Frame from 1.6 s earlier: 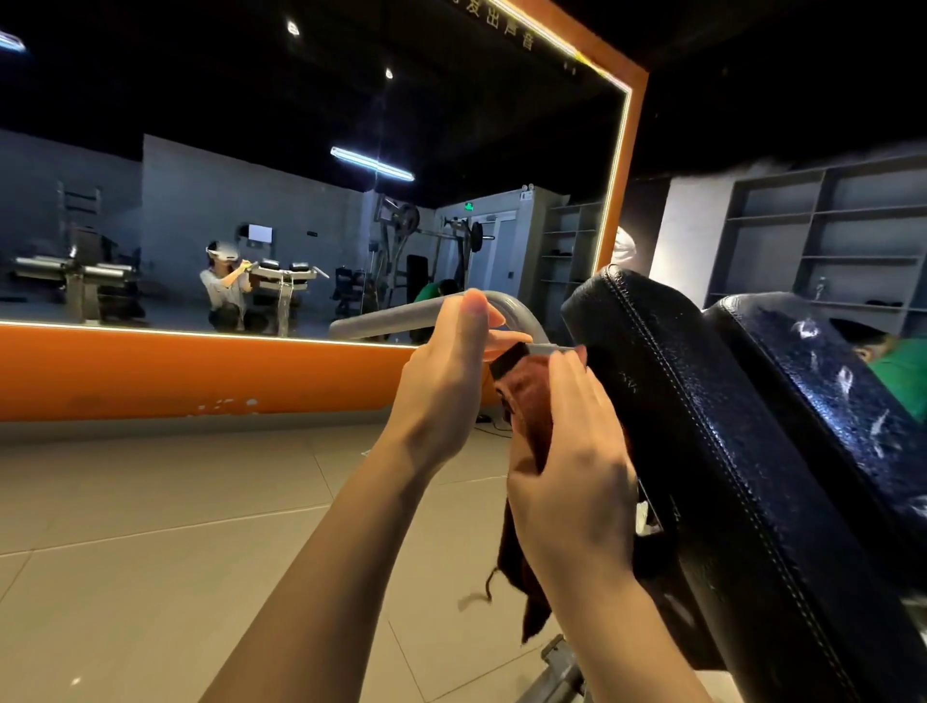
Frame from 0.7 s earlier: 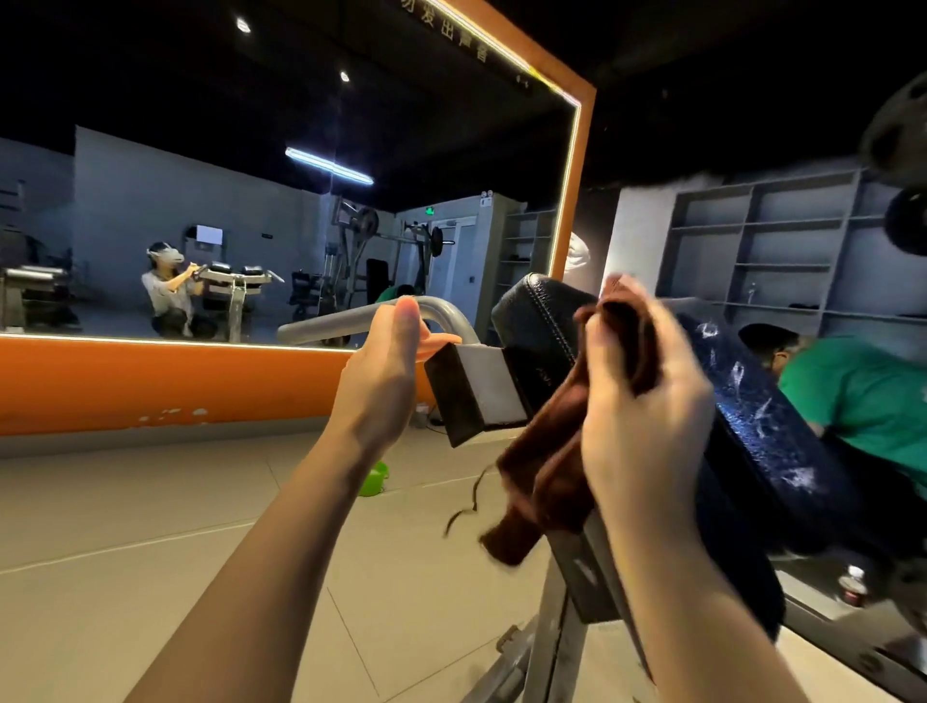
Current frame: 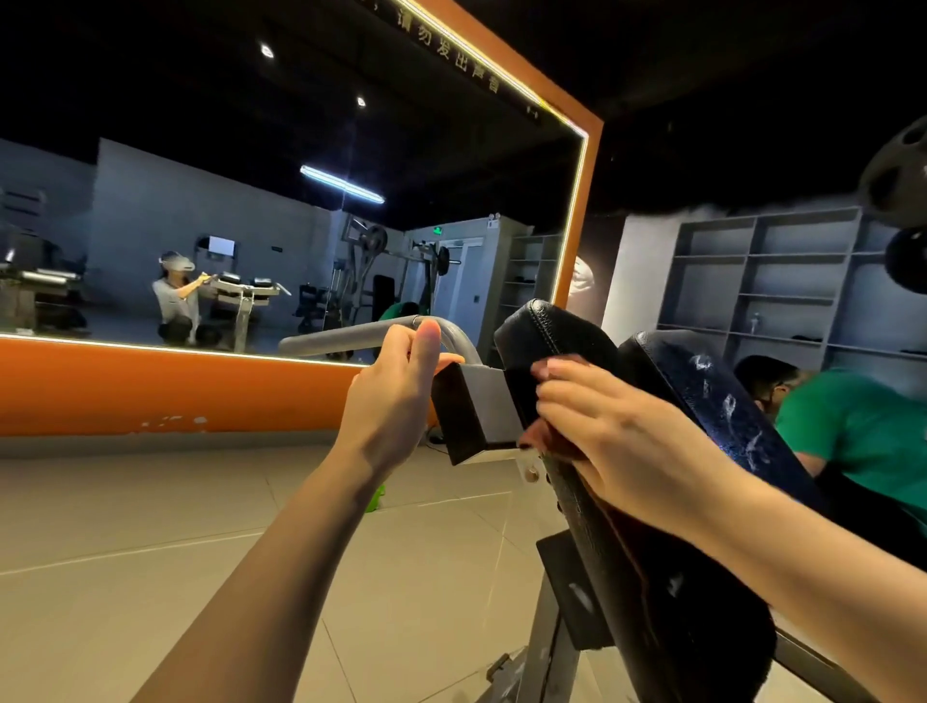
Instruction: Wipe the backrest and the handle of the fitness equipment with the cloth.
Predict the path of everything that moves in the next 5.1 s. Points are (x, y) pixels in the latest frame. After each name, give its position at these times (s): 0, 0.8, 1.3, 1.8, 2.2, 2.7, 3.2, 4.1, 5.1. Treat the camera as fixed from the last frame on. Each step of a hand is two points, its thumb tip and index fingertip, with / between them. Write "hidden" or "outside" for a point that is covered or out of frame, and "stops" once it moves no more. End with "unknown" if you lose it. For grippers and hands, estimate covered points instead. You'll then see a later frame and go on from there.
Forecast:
reddish-brown cloth: (547, 420) (567, 483) (603, 564) (645, 584) (604, 503) (607, 601) (598, 626) (581, 604) (601, 639)
left hand: (435, 312)/(443, 349) (433, 343)/(438, 367) (453, 345)/(443, 371) (515, 432)/(482, 396) (613, 662)/(548, 531) (599, 625)/(554, 516) (533, 602)/(548, 511) (517, 542)/(551, 519) (515, 536)/(550, 523)
right hand: (565, 450)/(542, 420) (579, 539)/(560, 505) (624, 620)/(591, 585) (671, 697)/(614, 625) (623, 536)/(601, 487) (638, 656)/(607, 603) (614, 676)/(596, 644) (595, 637)/(593, 613) (633, 690)/(608, 658)

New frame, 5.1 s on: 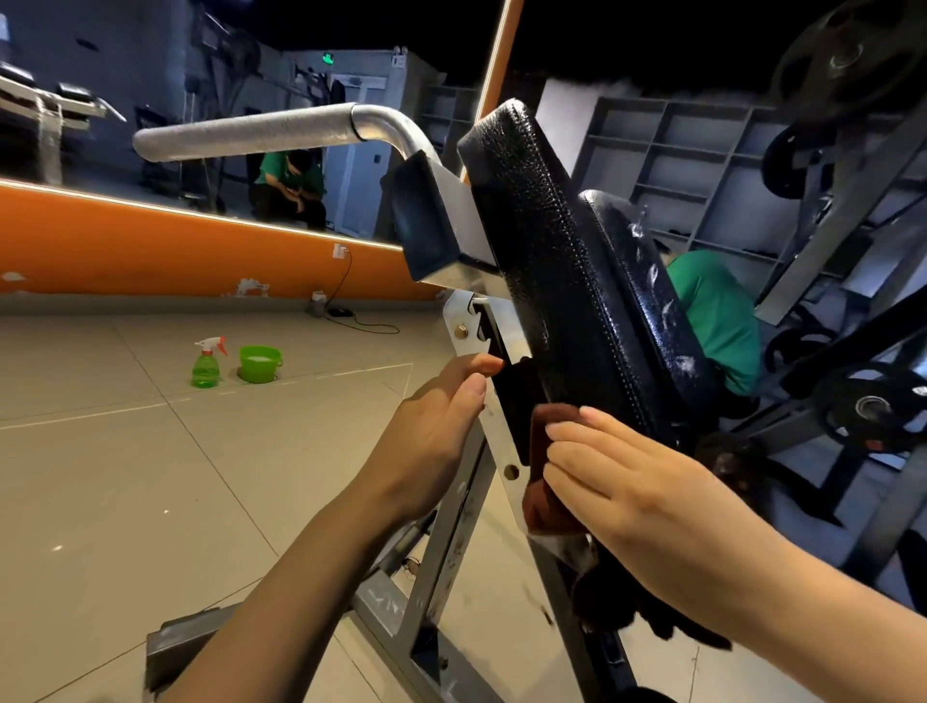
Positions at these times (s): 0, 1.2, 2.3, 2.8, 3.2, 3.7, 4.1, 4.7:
reddish-brown cloth: (550, 464) (443, 588) (399, 634) (380, 666) outside (452, 676) (453, 668) (722, 471)
left hand: (477, 374)/(511, 361) (439, 475)/(472, 489) (309, 600)/(324, 606) (362, 582)/(372, 590) (396, 644)/(403, 629) (382, 672)/(399, 619) (386, 613)/(363, 626) (640, 407)/(666, 389)
right hand: (580, 501)/(555, 479) (451, 535)/(425, 476) (486, 532)/(473, 530) (418, 631)/(408, 632) (456, 617)/(443, 608) (482, 615)/(475, 599) (486, 594)/(483, 557) (723, 434)/(759, 422)

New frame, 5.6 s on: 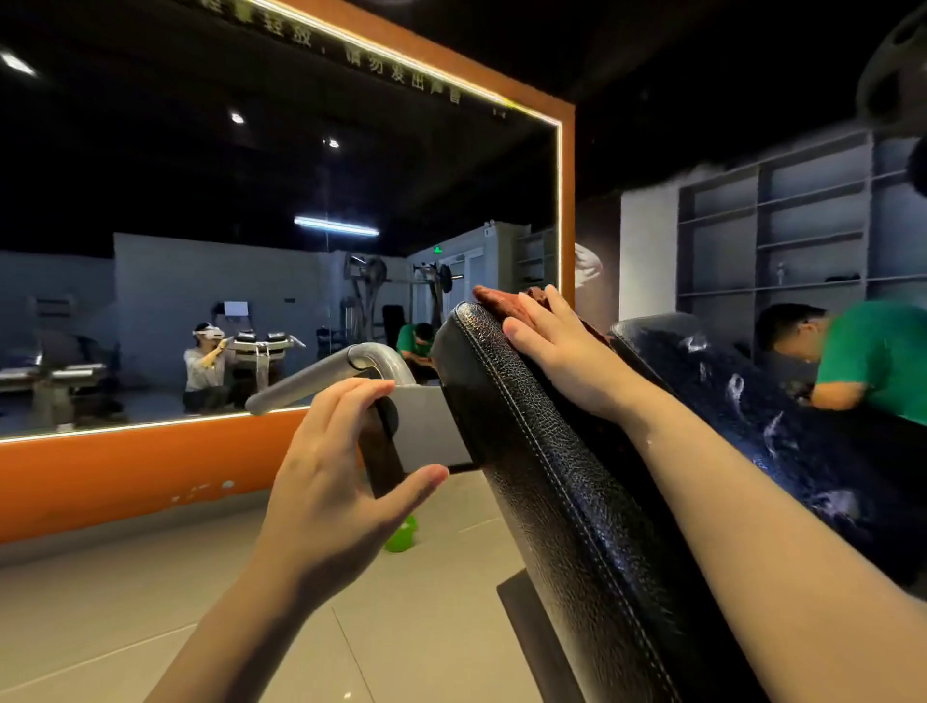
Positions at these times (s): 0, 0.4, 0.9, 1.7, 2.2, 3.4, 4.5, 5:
reddish-brown cloth: (507, 303) (597, 420) (538, 306) (644, 403) (631, 511) outside (569, 577) (474, 470)
left hand: (449, 473)/(402, 378) (454, 475)/(414, 385) (455, 481)/(418, 397) (454, 478)/(410, 387) (470, 518)/(443, 452) (334, 601)/(356, 555) (327, 556)/(363, 469) (347, 561)/(368, 463)
right hand: (500, 313)/(509, 284) (594, 456)/(582, 382) (524, 315)/(545, 292) (631, 413)/(616, 377) (643, 601)/(622, 475) outside/(494, 687) (510, 606)/(535, 522) (422, 436)/(461, 372)

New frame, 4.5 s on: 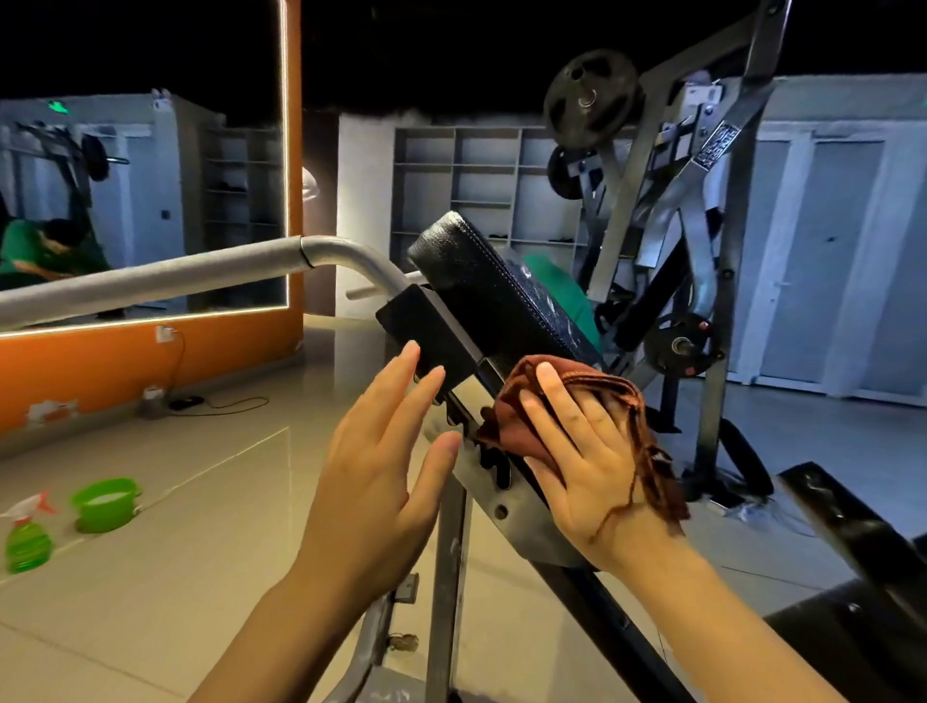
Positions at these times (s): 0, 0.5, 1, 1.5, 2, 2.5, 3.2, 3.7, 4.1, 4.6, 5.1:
reddish-brown cloth: (572, 413) (550, 347) (570, 397) (471, 640) (464, 641) (515, 667) (509, 598) (524, 532) (527, 520) (551, 587) (545, 576)
left hand: (459, 433)/(447, 360) (458, 437)/(441, 356) (440, 512)/(438, 440) (469, 592)/(471, 558) (466, 604)/(460, 594) (473, 608)/(465, 600) (474, 553)/(475, 550) (534, 553)/(520, 531) (559, 540)/(535, 521) (579, 577)/(540, 558) (573, 565)/(540, 549)
right hand: (530, 446)/(530, 390) (500, 326)/(500, 275) (519, 412)/(503, 369) (503, 549)/(468, 558) (482, 579)/(473, 584) (545, 602)/(549, 614) (508, 554)/(523, 556) (542, 529)/(553, 523) (550, 530)/(530, 491) (545, 535)/(527, 489) (547, 524)/(526, 491)

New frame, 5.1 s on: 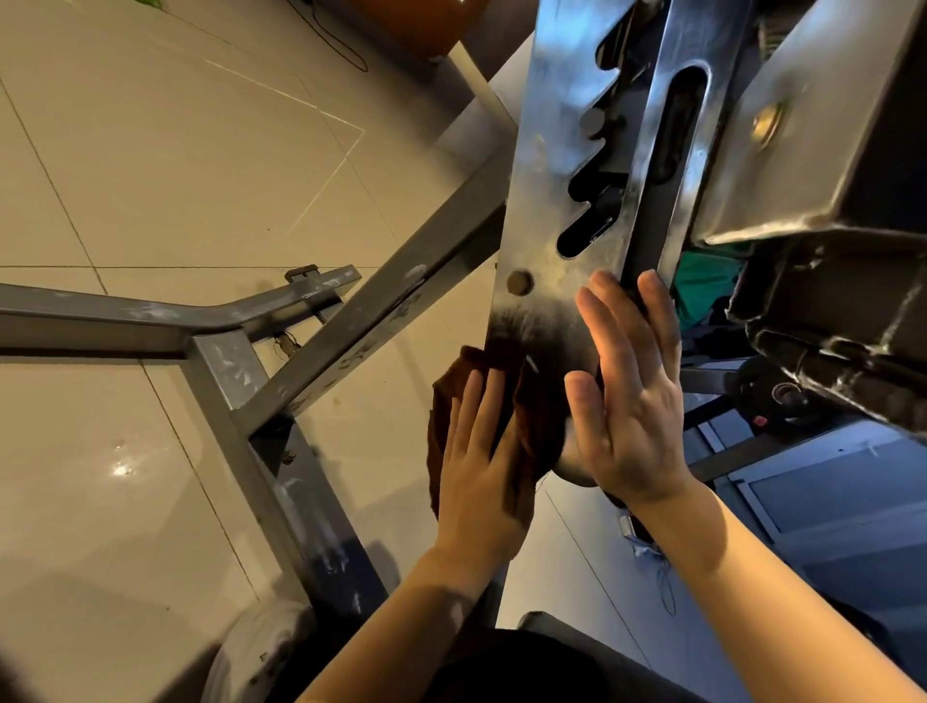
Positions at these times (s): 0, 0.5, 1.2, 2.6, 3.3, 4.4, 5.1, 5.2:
reddish-brown cloth: (490, 413) (493, 410) (483, 421) (486, 381) (483, 382) (482, 396) (441, 358) (424, 309)
left hand: (535, 437)/(517, 380) (527, 441)/(522, 396) (539, 443)/(542, 405) (527, 385)/(519, 345) (548, 406)/(540, 359) (488, 416)/(482, 362) (436, 392)/(431, 326) (428, 328)/(422, 268)
right hand: (580, 351)/(595, 283) (590, 341)/(593, 281) (587, 342)/(589, 283) (589, 339)/(581, 290) (587, 342)/(580, 294) (581, 342)/(575, 300) stops

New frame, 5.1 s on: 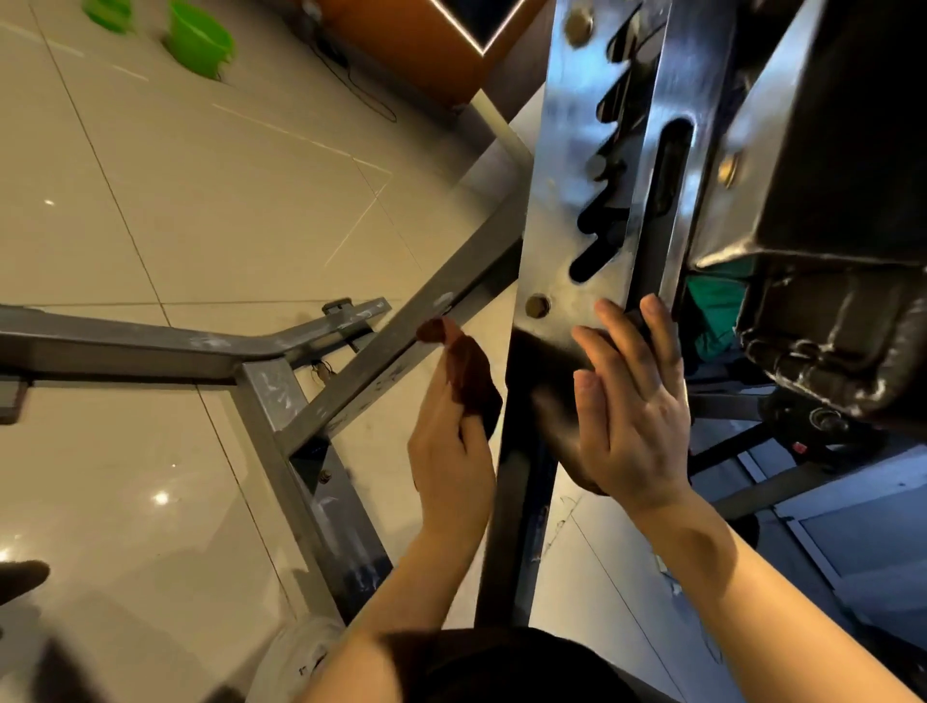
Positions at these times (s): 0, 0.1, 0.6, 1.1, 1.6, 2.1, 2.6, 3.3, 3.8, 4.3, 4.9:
reddish-brown cloth: (466, 374) (451, 330) (522, 218) (503, 255) (556, 112) (526, 201) (496, 244) (461, 268) (512, 215) (434, 281) (407, 304)
left hand: (463, 406)/(457, 346) (455, 346)/(450, 295) (525, 227)/(527, 190) (521, 279)/(536, 247) (531, 135)/(549, 114) (509, 212)/(518, 204) (491, 260)/(496, 259) (458, 285)/(459, 277) (514, 226)/(516, 193) (464, 290)/(460, 247) (443, 310)/(424, 270)
right hand: (589, 358)/(585, 324) (587, 356)/(585, 322) (568, 360)/(586, 322) (566, 366)/(575, 348) (559, 361)/(592, 317) (527, 337)/(538, 294) stops

